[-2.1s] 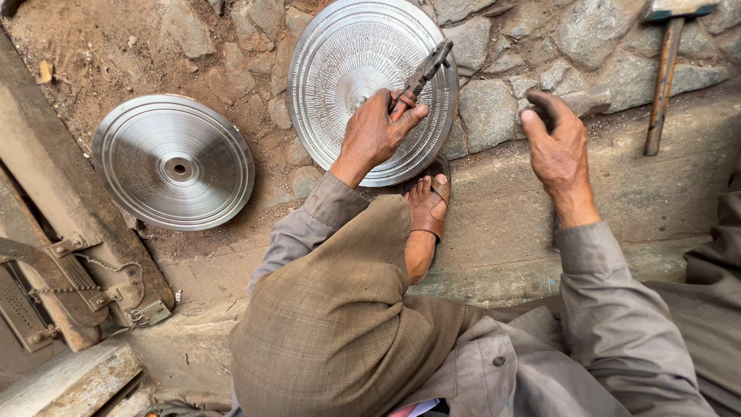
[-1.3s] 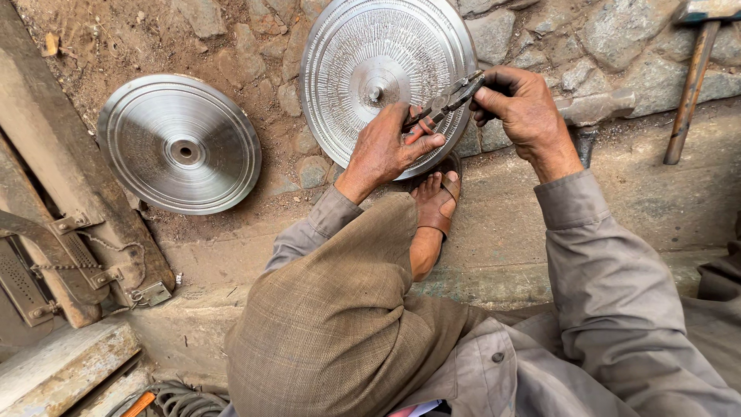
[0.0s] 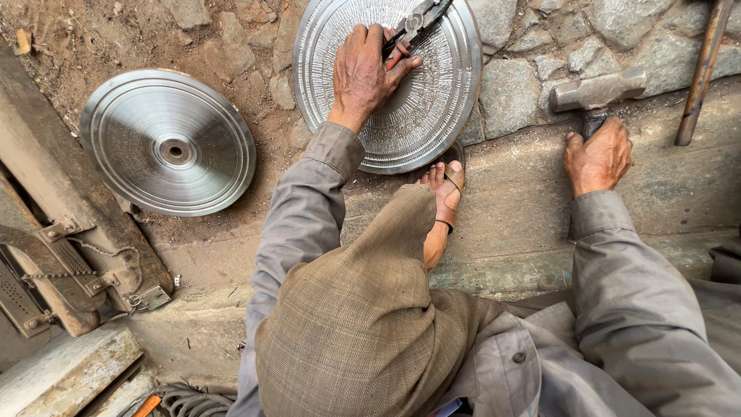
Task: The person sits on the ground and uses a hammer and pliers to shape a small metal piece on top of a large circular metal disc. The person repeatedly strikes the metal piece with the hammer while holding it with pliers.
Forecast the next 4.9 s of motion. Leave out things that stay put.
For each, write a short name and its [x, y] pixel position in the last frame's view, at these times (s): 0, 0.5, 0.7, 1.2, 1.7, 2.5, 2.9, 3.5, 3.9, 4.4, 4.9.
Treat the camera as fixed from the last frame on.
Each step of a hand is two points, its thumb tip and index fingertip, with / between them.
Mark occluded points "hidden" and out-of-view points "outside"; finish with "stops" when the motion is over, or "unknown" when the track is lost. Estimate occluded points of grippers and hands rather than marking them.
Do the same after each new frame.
steel-handled hammer: [596, 97] [594, 85] [571, 37] [537, 8] [495, 19] [530, 7] [561, 92] [558, 97] outside [487, 16] [564, 99]
right hand: [572, 138]/[605, 128] [590, 128]/[608, 103] [558, 91]/[555, 84] [514, 95]/[514, 57] [507, 96]/[525, 56] [541, 51]/[546, 18] [561, 122]/[567, 103] [558, 128]/[566, 105] [566, 64]/outside [506, 49]/[507, 22] [570, 131]/[574, 109]

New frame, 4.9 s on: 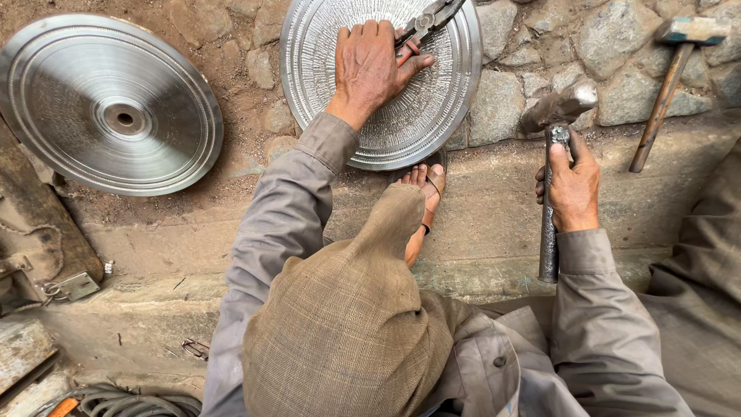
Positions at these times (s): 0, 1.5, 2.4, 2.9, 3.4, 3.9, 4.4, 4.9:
metal pliers with red handles: [423, 23] [414, 23] [470, 92] [465, 90] [423, 28] [430, 32] [466, 61] [458, 69]
steel-handled hammer: [558, 116] [565, 93] [581, 115] [581, 115] [563, 120] [565, 118] [582, 110] [582, 110]
left hand: [435, 63]/[390, 44] [433, 58]/[393, 52] [469, 129]/[439, 123] [464, 127]/[434, 117] [439, 64]/[394, 56] [445, 69]/[400, 59] [466, 109]/[422, 96] [459, 111]/[416, 96]
right hand: [555, 146]/[559, 126] [552, 128]/[556, 124] [498, 79]/[493, 75] [490, 77]/[488, 74] [556, 148]/[587, 139] [552, 141]/[580, 132] [493, 51]/[488, 50] [489, 59]/[485, 62]

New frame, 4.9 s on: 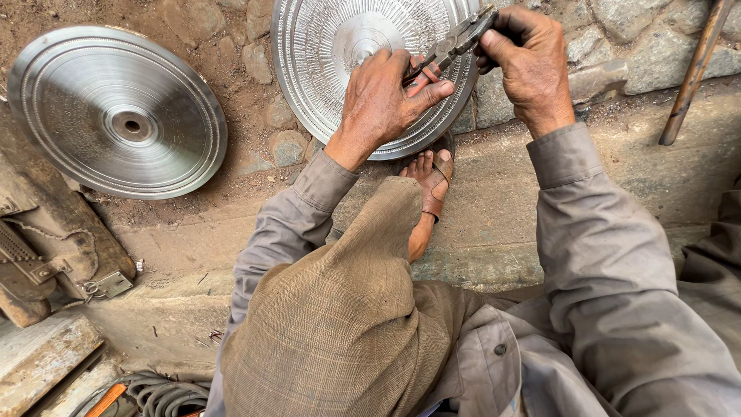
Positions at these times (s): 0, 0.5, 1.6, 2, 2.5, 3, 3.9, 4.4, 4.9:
metal pliers with red handles: [449, 49] [407, 20] [411, 21] [418, 7] [414, 12] [413, 11] [411, 20] [408, 24] [414, 18]
steel-handled hammer: [594, 83] [594, 83] [581, 92] [546, 27] outside [533, 68] [540, 80] [533, 72] [511, 55]
left hand: [453, 96]/[408, 83] [427, 57]/[385, 32] [431, 53]/[384, 22] [434, 44]/[387, 28] [426, 51]/[383, 29] [432, 48]/[384, 37] stops
right hand: [483, 34]/[478, 37] [568, 61]/[569, 42] [557, 119]/[571, 105] [552, 81]/[599, 6] [485, 30]/outside [554, 103]/[560, 64] [547, 118]/[561, 79] [544, 113]/[562, 70] [540, 94]/[563, 40]

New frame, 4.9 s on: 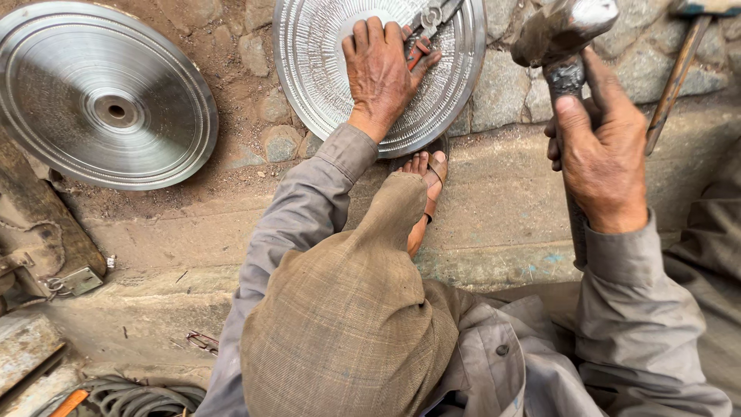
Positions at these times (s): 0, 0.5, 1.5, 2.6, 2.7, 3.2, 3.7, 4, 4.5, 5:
metal pliers with red handles: [430, 20] [433, 21] [429, 20] [426, 25] [429, 25] [428, 27] [429, 36] [436, 25] [431, 29] [483, 93]
steel-handled hammer: [563, 46] outside [571, 83] [559, 109] [560, 112] [564, 84] [612, 69] outside [568, 90] [565, 92]
left hand: [444, 55]/[399, 38] [439, 53]/[395, 35] [443, 58]/[396, 41] [444, 57]/[395, 41] [446, 59]/[399, 44] [444, 62]/[397, 41] [428, 61]/[403, 38] [444, 60]/[402, 38] [445, 70]/[403, 60] [482, 134]/[447, 118]
right hand: [559, 95]/[582, 46] [493, 23]/outside [564, 124]/[569, 89] [556, 138]/[556, 118] [557, 137]/[557, 119] [559, 125]/[563, 92] [536, 36]/outside [531, 44]/[524, 18] [559, 134]/[591, 102] [514, 81]/[508, 79]

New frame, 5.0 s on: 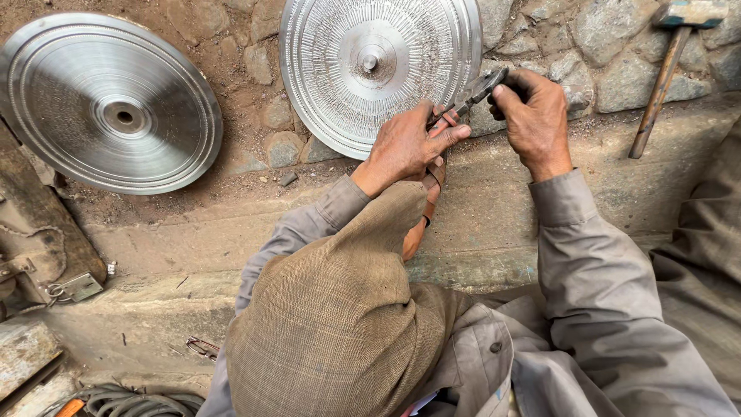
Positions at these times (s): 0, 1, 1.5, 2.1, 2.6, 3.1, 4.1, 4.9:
metal pliers with red handles: [469, 97] [423, 31] [424, 33] [428, 38] [432, 47] [429, 37] [431, 43] [425, 39]
steel-handled hammer: [551, 98] [548, 101] [550, 101] [534, 38] [468, 14] [544, 109] [642, 85] [541, 121]
left hand: [468, 136]/[436, 122] [438, 68]/[393, 56] [439, 69]/[394, 57] [443, 70]/[397, 58] [436, 65]/[399, 56] [444, 71]/[401, 60] stops
right hand: [498, 86]/[492, 84] [535, 139]/[562, 126] [535, 137]/[552, 130] [533, 78]/[548, 30] [476, 42]/[490, 9] [539, 138]/[543, 112] [636, 53]/[603, 27] [535, 145]/[538, 135]

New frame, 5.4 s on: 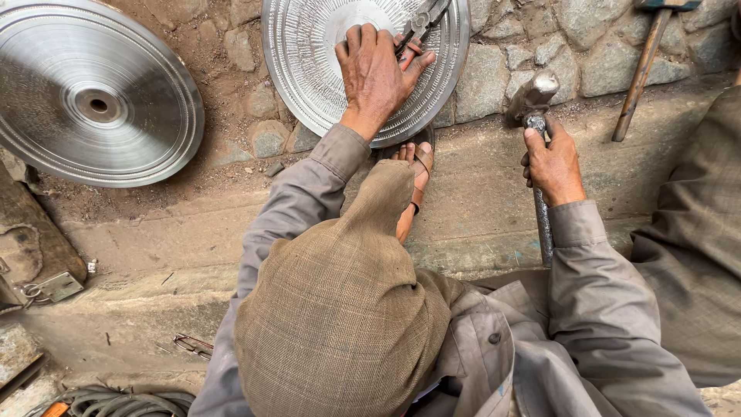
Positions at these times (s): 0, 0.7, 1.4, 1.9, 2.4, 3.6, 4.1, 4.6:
steel-handled hammer: [533, 104] [651, 14] [545, 82] [539, 99] [536, 95] [539, 100] [536, 100] [668, 53]
right hand: [528, 132]/[537, 115] [651, 64]/[631, 31] [541, 109]/[539, 96] [533, 127]/[538, 111] [533, 121]/[538, 103] [533, 125]/[531, 119] [531, 127]/[533, 115] [663, 51]/[629, 34]

